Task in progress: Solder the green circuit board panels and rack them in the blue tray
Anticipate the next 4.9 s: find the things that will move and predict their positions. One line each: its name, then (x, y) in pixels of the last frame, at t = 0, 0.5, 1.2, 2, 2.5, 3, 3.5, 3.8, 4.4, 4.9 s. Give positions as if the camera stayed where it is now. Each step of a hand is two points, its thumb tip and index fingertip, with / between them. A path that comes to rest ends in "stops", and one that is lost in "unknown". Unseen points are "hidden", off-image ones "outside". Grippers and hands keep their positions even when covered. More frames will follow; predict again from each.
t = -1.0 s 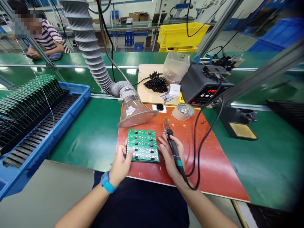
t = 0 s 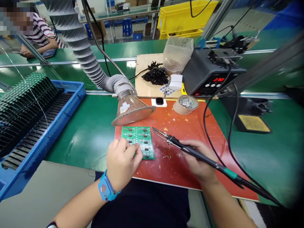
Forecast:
black and green soldering iron: (199, 156) (197, 153) (196, 153) (200, 160) (198, 161) (200, 168) (202, 176) (203, 180) (204, 182) (205, 185)
thin solder wire: (93, 166) (99, 161) (101, 157) (103, 157) (103, 158) (103, 159) (104, 161) (105, 163) (104, 166) (105, 167)
left hand: (137, 144)/(136, 148) (140, 145)/(140, 149) (140, 141)/(140, 144) (142, 142)/(142, 146) (143, 143)/(142, 146) (144, 145)/(143, 149) (145, 148)/(143, 152) (145, 150)/(144, 155) (134, 159)/(138, 152) (149, 168)/(150, 164)
right hand: (182, 147)/(180, 142) (178, 144)/(176, 141) (178, 144)/(175, 142) (182, 151)/(178, 149) (180, 153)/(176, 150) (182, 159)/(177, 156) (184, 165)/(178, 163) (186, 169)/(179, 167) (187, 170)/(182, 167) (187, 172)/(181, 169)

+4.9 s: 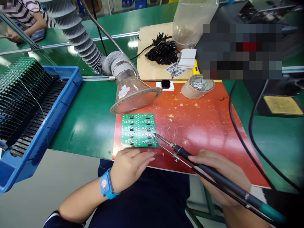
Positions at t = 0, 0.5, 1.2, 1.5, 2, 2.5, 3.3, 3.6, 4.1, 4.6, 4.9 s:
black and green soldering iron: (219, 177) (217, 178) (220, 184) (220, 187) (225, 196) (203, 168) (178, 135) (178, 137) (180, 142) (182, 149) (183, 145)
thin solder wire: (99, 161) (99, 160) (100, 159) (100, 160) (100, 161) (96, 146) (133, 114) (134, 115) (134, 119) (134, 123) (132, 118)
left hand: (152, 158)/(153, 154) (151, 154)/(153, 151) (151, 155)/(152, 151) (152, 155)/(153, 152) (151, 157)/(152, 154) (126, 127)/(129, 122) (129, 117)/(132, 116) (130, 117)/(133, 116) (130, 121)/(132, 118) (131, 127)/(133, 122) (128, 123)/(130, 117)
right hand: (196, 162)/(189, 159) (196, 163)/(189, 161) (198, 168)/(191, 166) (200, 170)/(192, 170) (205, 179)/(197, 180) unknown

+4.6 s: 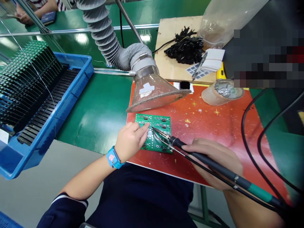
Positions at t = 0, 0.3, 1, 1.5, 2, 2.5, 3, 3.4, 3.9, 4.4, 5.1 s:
black and green soldering iron: (212, 164) (213, 159) (216, 169) (213, 168) (216, 176) (220, 184) (219, 185) (220, 191) (217, 191) (219, 189) (217, 186)
thin solder wire: (150, 125) (148, 119) (147, 127) (147, 127) (149, 131) (150, 136) (151, 136) (151, 139) (146, 140) (147, 138) (142, 141)
left hand: (147, 129)/(148, 124) (144, 124)/(145, 118) (140, 131)/(143, 126) (140, 131)/(143, 127) (142, 135)/(145, 131) (142, 139)/(146, 134) (145, 140)/(147, 136) (146, 144)/(146, 139) (140, 143)/(136, 147) (139, 144)/(142, 138) (138, 144)/(137, 144)
right hand: (191, 151)/(184, 149) (189, 146)/(185, 144) (192, 153)/(186, 151) (192, 154)/(186, 153) (193, 159)/(185, 157) (196, 166)/(188, 164) (194, 166)/(187, 165) (197, 173)/(188, 171) (194, 170)/(187, 170) (197, 170)/(187, 168) (194, 168)/(187, 166)

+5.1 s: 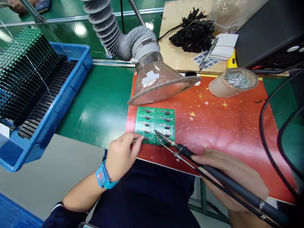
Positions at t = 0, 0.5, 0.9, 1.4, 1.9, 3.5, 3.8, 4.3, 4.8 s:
black and green soldering iron: (227, 181) (236, 182) (222, 158) (223, 157) (229, 194) (229, 195) (223, 195) (228, 186) (219, 178)
thin solder wire: (144, 134) (133, 123) (125, 119) (128, 126) (140, 146) (142, 148) (144, 146) (145, 142) (148, 137)
left hand: (140, 137)/(139, 138) (126, 132)/(131, 125) (118, 129)/(117, 132) (120, 135)/(123, 133) (132, 148)/(131, 149) (135, 150)/(135, 151) (137, 149)/(136, 150) (138, 143)/(138, 144) (142, 138)/(141, 139)
right hand: (201, 162)/(193, 160) (206, 162)/(199, 159) (195, 143)/(192, 140) (193, 141)/(192, 137) (206, 175)/(197, 172) (204, 177)/(196, 176) (199, 173)/(190, 171) (202, 166)/(194, 164) (196, 161)/(190, 159)

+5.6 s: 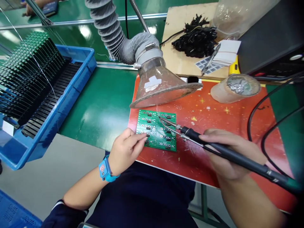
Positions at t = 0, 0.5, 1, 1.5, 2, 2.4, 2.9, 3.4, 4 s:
black and green soldering iron: (220, 172) (220, 164) (224, 168) (223, 159) (217, 155) (218, 157) (221, 152) (213, 147) (225, 151)
thin solder wire: (149, 133) (150, 133) (151, 133) (151, 126) (152, 122) (153, 122) (153, 115) (154, 113) (144, 113)
left hand: (143, 138)/(146, 133) (144, 138)/(147, 135) (146, 139)/(147, 135) (146, 131)/(147, 128) (148, 127)/(149, 125) (149, 126)/(150, 124) (149, 119)/(149, 117) (152, 114)/(151, 114) (140, 117)/(142, 116)

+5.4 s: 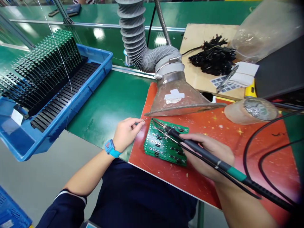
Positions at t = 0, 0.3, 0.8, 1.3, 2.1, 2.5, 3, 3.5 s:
black and green soldering iron: (205, 155) (206, 154) (207, 160) (207, 167) (209, 171) (207, 172) (208, 179) (210, 190)
thin solder wire: (148, 119) (148, 120) (149, 125) (148, 128) (144, 131) (145, 131) (144, 133) (145, 138)
left hand: (143, 122)/(143, 123) (144, 123)/(145, 123) (145, 127)/(147, 126) (145, 131)/(147, 131) (139, 133)/(140, 135) (140, 133)/(140, 134) (140, 135)/(143, 135) (138, 140)/(144, 139)
right hand: (181, 142)/(181, 138) (182, 142)/(181, 139) (184, 147)/(183, 144) (186, 155)/(182, 150) (186, 157)/(184, 153) (185, 157)/(182, 154) (185, 162)/(181, 160) (187, 172)/(182, 168)

